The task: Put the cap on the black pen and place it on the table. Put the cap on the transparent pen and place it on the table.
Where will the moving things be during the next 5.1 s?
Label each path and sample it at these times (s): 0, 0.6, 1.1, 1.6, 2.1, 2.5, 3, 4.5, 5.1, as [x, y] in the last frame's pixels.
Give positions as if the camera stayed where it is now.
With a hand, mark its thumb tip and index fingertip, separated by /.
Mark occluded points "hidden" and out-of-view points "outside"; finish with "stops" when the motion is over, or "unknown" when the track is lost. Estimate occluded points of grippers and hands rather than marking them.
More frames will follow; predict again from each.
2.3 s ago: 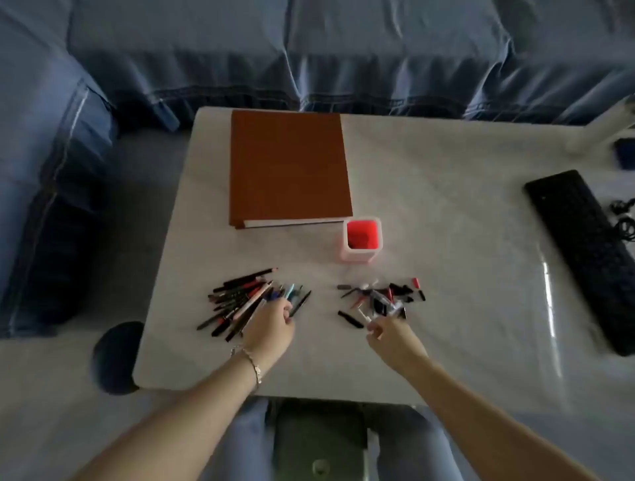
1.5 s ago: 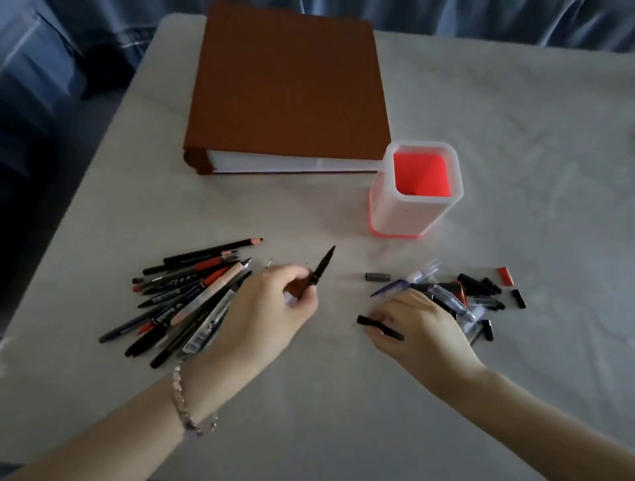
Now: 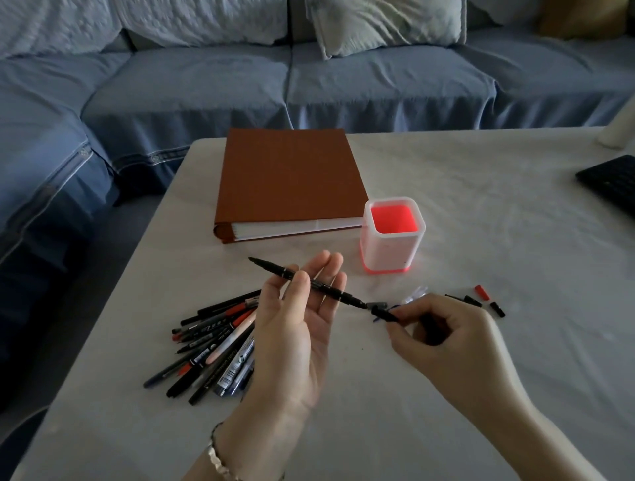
black twin-tip pen: [310, 283] [343, 293] [313, 246] [321, 304] [349, 327] [371, 343] [364, 378] [348, 323] [348, 323]
slim black pen cap: [387, 315] [404, 312] hidden hidden hidden hidden hidden hidden hidden
black pen cap with clip: hidden hidden [424, 310] [425, 311] [433, 304] [407, 333] [386, 368] hidden hidden
transparent pen: [303, 326] [303, 326] [303, 326] [303, 326] [303, 326] [303, 326] [303, 326] [316, 324] [326, 343]
clear cap with red clip: [399, 329] [399, 329] [399, 329] [399, 329] [399, 329] [399, 329] [399, 329] [399, 329] [412, 346]
left hand: [302, 269]/[310, 250] [336, 280]/[336, 280] [325, 253]/[337, 246] [328, 305]/[334, 298] [358, 333]/[372, 320] [376, 357]/[382, 348] [366, 380]/[375, 390] [309, 333]/[310, 324] [323, 341]/[328, 339]
right hand: [382, 328]/[387, 330] [384, 314]/[378, 305] [413, 313]/[399, 298] [418, 313]/[413, 310] [421, 281]/[413, 302] [413, 305]/[391, 322] [386, 340]/[386, 359] [404, 325]/[413, 329] [401, 342]/[398, 336]

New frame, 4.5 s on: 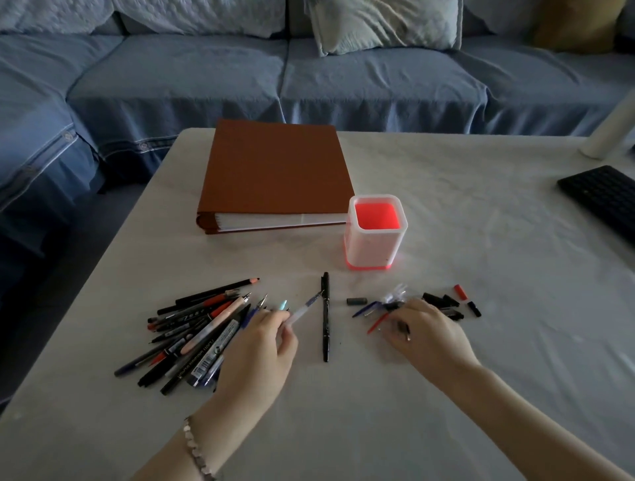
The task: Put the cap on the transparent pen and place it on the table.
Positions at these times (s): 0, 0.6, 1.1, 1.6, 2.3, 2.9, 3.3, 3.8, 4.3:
transparent pen: [295, 317] [303, 336] [311, 339] [313, 340] [328, 343] [335, 342] [330, 347] stops
clear pen cap: hidden hidden hidden hidden [396, 302] [377, 312] [384, 325] [459, 338] hidden
clear cap with red clip: [378, 323] [385, 340] stops
left hand: [287, 326]/[289, 316] [299, 333]/[305, 332] [304, 342]/[312, 337] [307, 342]/[315, 341] [328, 350]/[333, 353] [333, 353]/[341, 332] [332, 350]/[329, 355] [329, 349]/[330, 361] [331, 352]/[334, 356]
right hand: [381, 320]/[391, 325] [378, 338]/[376, 331] [444, 345]/[441, 351] [392, 332]/[413, 332] [395, 305]/[392, 301] [378, 315]/[374, 309] [384, 324]/[381, 326] [464, 339]/[449, 330] [438, 350]/[437, 344]

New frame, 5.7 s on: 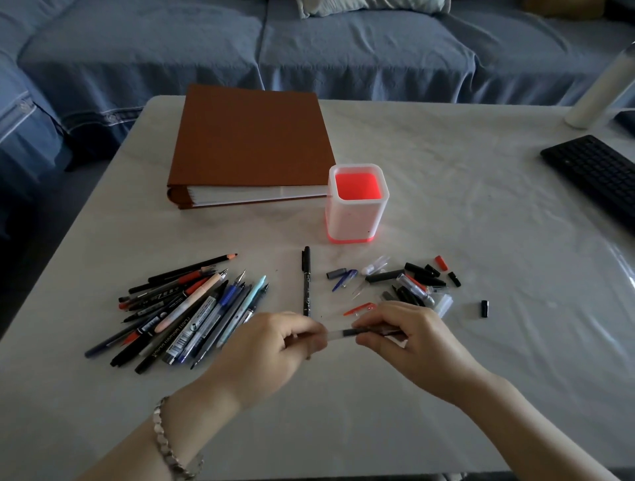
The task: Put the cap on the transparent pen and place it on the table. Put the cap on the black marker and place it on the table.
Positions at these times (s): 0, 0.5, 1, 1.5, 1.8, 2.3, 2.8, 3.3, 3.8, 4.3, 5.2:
transparent pen: [331, 335] [272, 307] [296, 309] [302, 313] [302, 312] [317, 303] [322, 304] [329, 312] [312, 305] [297, 311] [297, 311]
clear pen cap with clip: [382, 330] [439, 304] hidden hidden hidden hidden hidden hidden hidden hidden hidden
clear pen cap: hidden hidden hidden hidden [435, 289] [392, 259] [361, 280] [365, 296] [344, 267] [282, 265] [282, 265]
black marker with silver barrel: [250, 308] [250, 308] [250, 308] [250, 308] [250, 308] [250, 308] [250, 308] [250, 308] [248, 309] [247, 309] [292, 292]
long black marker cap: [385, 276] [385, 276] [385, 276] [385, 276] [385, 276] [385, 276] [385, 276] [385, 276] [385, 276] [385, 276] [393, 257]
left hand: [332, 337]/[334, 342] [268, 306]/[271, 321] [292, 311]/[296, 327] [299, 316]/[303, 332] [299, 315]/[303, 332] [315, 309]/[320, 320] [322, 314]/[328, 312] [327, 316]/[331, 317] [263, 312]/[265, 313] [242, 352]/[243, 343] [304, 292]/[306, 302]
right hand: [353, 336]/[348, 327] [423, 302]/[417, 301] [390, 303]/[396, 289] [432, 294]/[426, 287] [436, 284]/[428, 282] [397, 259]/[390, 248] [358, 279]/[352, 274] [363, 296]/[353, 299] [325, 277]/[318, 289] [312, 286]/[313, 267] [392, 251]/[396, 232]

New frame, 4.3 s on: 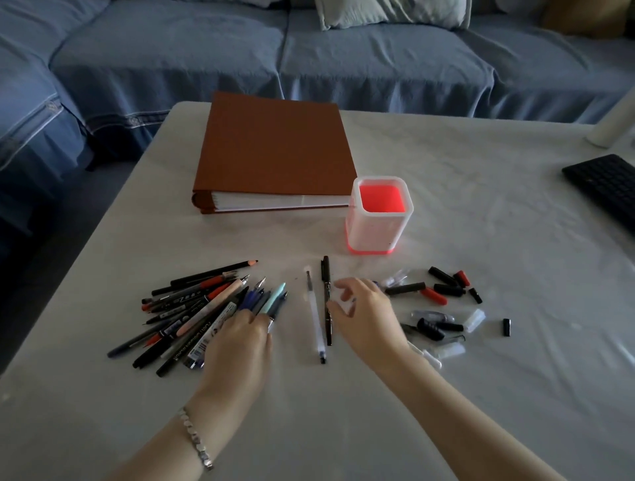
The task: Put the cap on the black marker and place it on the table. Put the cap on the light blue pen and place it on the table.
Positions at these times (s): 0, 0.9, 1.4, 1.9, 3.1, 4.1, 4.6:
black marker with silver barrel: [270, 317] [325, 304] [337, 320] [341, 340] [313, 320] stops
long black marker cap: [405, 289] [421, 272] [400, 285] [373, 317] [306, 287] stops
light blue pen: [272, 300] [272, 300] [272, 300] [272, 300] [271, 301] [305, 315] [324, 311]
translucent white pen cap: [396, 279] [396, 279] [396, 279] [396, 279] [396, 279] [395, 249] [382, 277]
left hand: [261, 359]/[263, 351] [331, 303]/[333, 314] [339, 322]/[349, 321] [334, 338]/[345, 353] [262, 309]/[264, 298] [307, 318]/[311, 321] [321, 319]/[326, 322]
right hand: [334, 296]/[335, 277] [419, 266]/[424, 247] [397, 279]/[392, 258] [361, 318]/[362, 307] [332, 299]/[330, 295] [391, 250]/[385, 247] [383, 273]/[373, 257]

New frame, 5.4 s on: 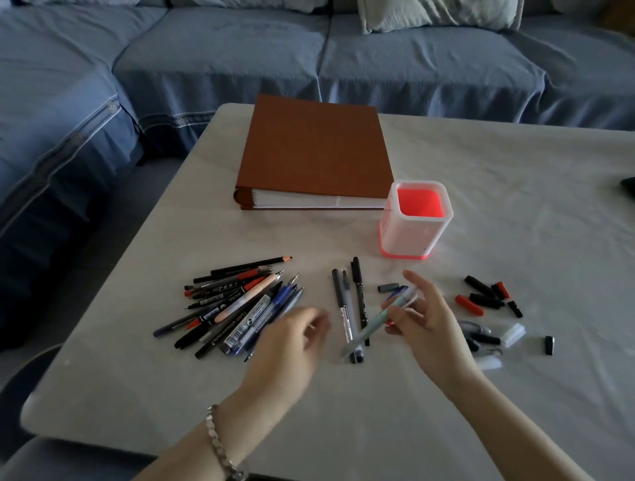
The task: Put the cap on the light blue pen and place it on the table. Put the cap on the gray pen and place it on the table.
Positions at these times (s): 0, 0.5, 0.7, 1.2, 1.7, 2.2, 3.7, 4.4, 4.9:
light blue pen: [379, 320] [336, 318] [342, 303] stops
translucent white pen cap: [405, 297] [333, 283] stops
gray pen: [283, 313] [290, 313] [295, 311] [327, 294] [342, 300] [366, 303] [360, 303] [352, 311] [370, 314]
short gray pen cap: [388, 288] [388, 288] [388, 288] [388, 288] [407, 282] [420, 287] [398, 324] hidden hidden
long gray pen cap: [437, 334] [437, 334] [437, 334] [437, 334] [437, 334] [437, 334] hidden [435, 333] [439, 287]
left hand: [330, 318]/[334, 321] [280, 364]/[280, 348] [291, 324]/[287, 318] [320, 297]/[321, 308] [335, 308]/[346, 310] [355, 312]/[367, 295] [345, 300]/[341, 300] [336, 317]/[349, 327] [357, 326]/[369, 323]
right hand: [389, 305]/[396, 273] [331, 308]/[328, 295] [363, 316]/[355, 303] [391, 282]/[385, 265] [408, 279]/[406, 279] [417, 290]/[411, 280] [388, 328]/[381, 327] [425, 320]/[425, 321] [435, 279]/[431, 271]

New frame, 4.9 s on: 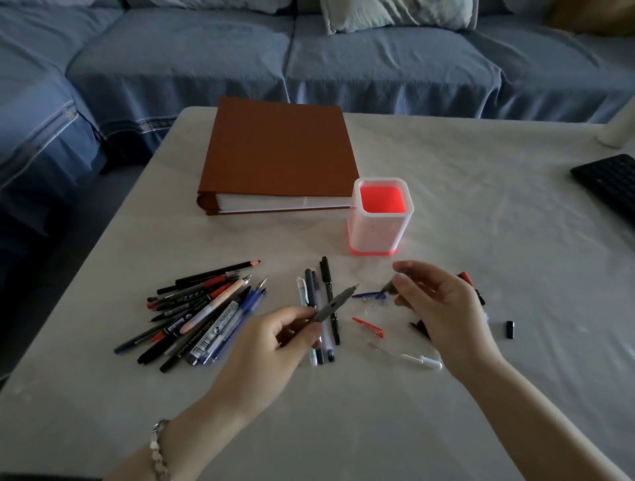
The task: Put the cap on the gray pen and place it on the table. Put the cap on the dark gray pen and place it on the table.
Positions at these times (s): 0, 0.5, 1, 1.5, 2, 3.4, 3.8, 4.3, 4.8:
gray pen: [321, 314] [330, 319] [318, 326] [313, 315] [354, 344] [289, 294] stops
long gray pen cap: [396, 282] [377, 291] [352, 307] [351, 299] [367, 304] [291, 278] stops
dark gray pen: hidden hidden hidden hidden hidden [306, 311] [340, 314] [338, 327] [338, 338]
frosted pen cap: [476, 322] [476, 322] [476, 322] [476, 322] [476, 322] [468, 322] [432, 300] [410, 312] [378, 330]
left hand: [321, 326]/[332, 322] [330, 333]/[345, 326] [326, 334]/[335, 331] [322, 324]/[324, 312] [248, 356]/[247, 338] [311, 309]/[316, 310] [346, 316]/[367, 313] [343, 336]/[360, 316] [348, 349]/[350, 337]
right hand: [394, 274]/[390, 266] [383, 281]/[376, 277] [366, 295]/[360, 287] [356, 293]/[355, 287] [361, 285]/[362, 277] [477, 322]/[459, 312] [417, 305]/[419, 294] [393, 321]/[385, 301] [370, 336]/[361, 318]

